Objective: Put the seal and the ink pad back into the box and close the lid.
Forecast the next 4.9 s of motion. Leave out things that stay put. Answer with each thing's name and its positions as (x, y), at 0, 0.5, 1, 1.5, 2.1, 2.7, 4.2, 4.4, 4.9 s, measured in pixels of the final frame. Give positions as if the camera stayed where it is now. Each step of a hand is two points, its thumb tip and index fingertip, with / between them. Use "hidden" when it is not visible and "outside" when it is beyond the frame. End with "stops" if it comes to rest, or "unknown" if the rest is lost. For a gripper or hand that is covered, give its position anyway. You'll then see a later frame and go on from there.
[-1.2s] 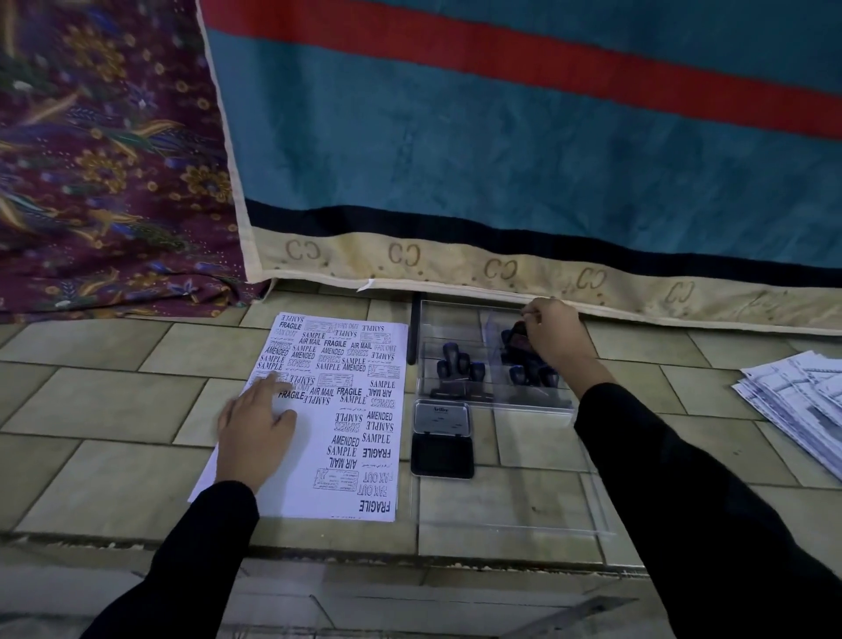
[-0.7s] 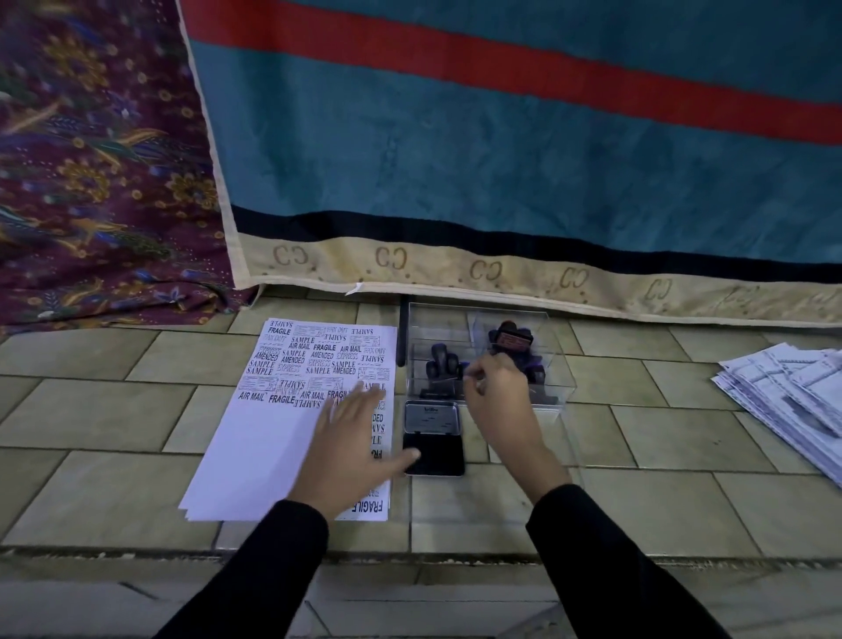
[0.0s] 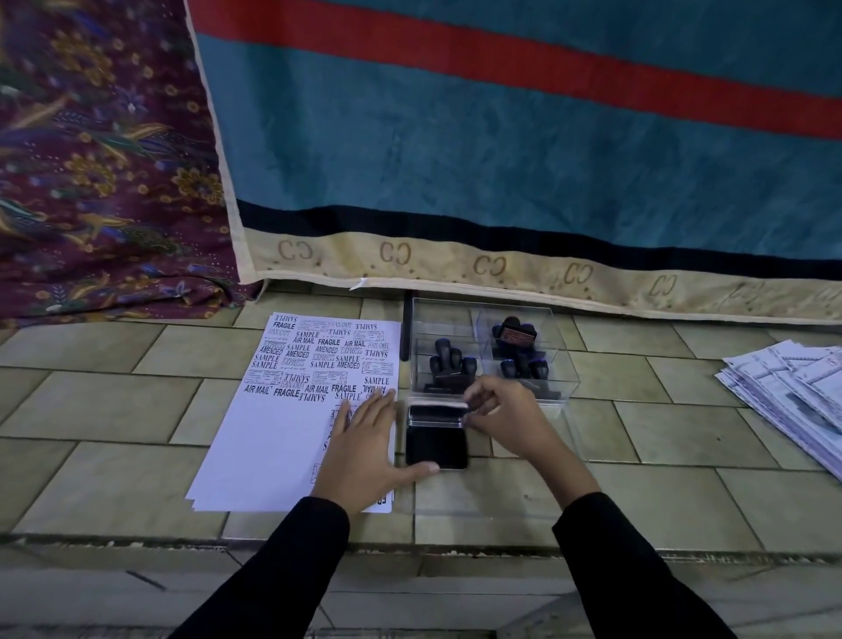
Artline ink pad with white lid: (437, 443) (434, 447) (433, 447) (429, 403) (446, 308) (442, 330) stops
clear plastic box lid: (500, 461) (500, 461) (500, 461) (500, 461) (500, 461) (500, 461) (509, 451) (504, 346) (491, 333)
left hand: (436, 460)/(402, 393) (379, 418)/(393, 398) (382, 424)/(395, 405) (384, 426)/(392, 402) (385, 425)/(394, 401) (385, 423)/(397, 403) (407, 412)/(398, 413) (414, 351)/(406, 337) (409, 334)/(405, 325)
right hand: (463, 424)/(461, 408) (427, 445)/(431, 427) (433, 460)/(432, 431) (428, 419)/(424, 377) (456, 322)/(448, 302) (455, 337)/(445, 329) (599, 441)/(607, 440) (587, 364)/(579, 354) (556, 351)/(560, 339)

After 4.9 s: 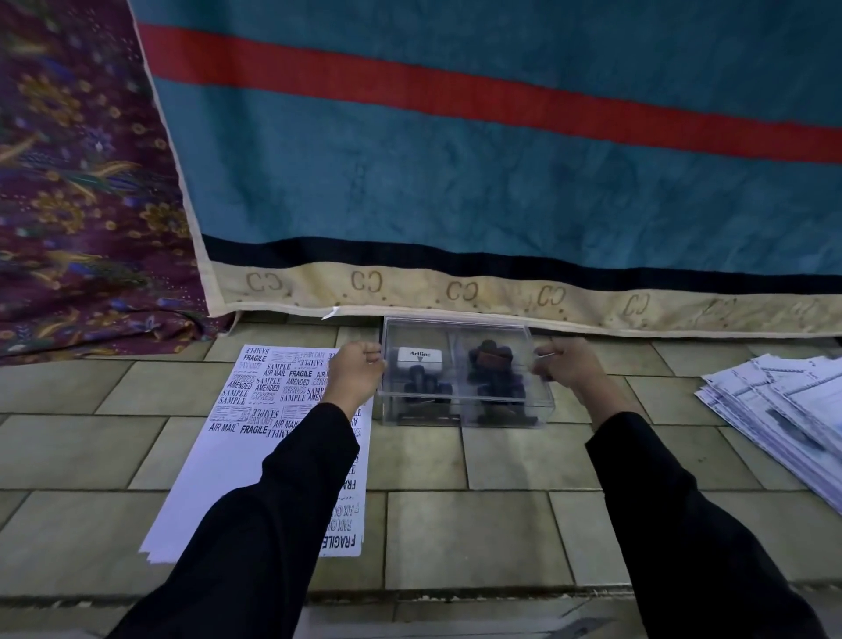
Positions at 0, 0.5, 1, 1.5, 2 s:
Artline ink pad with white lid: (420, 358) (420, 358) (420, 358) (420, 358) (421, 391)
clear plastic box lid: (464, 360) (467, 361) (467, 363) (465, 365) (472, 401)
clear plastic box: (463, 378) (463, 378) (463, 378) (463, 380) (470, 417)
dark seal with red rubber face: (492, 358) (492, 358) (492, 358) (492, 358) (501, 393)
left hand: (382, 364)/(378, 353) (388, 368)/(381, 354) (388, 373)/(383, 359) (389, 368)/(388, 357) (386, 412)/(382, 394)
right hand: (531, 376)/(534, 364) (533, 375)/(536, 362) (535, 357)/(536, 366) (536, 361)/(531, 363) (550, 405)/(547, 411)

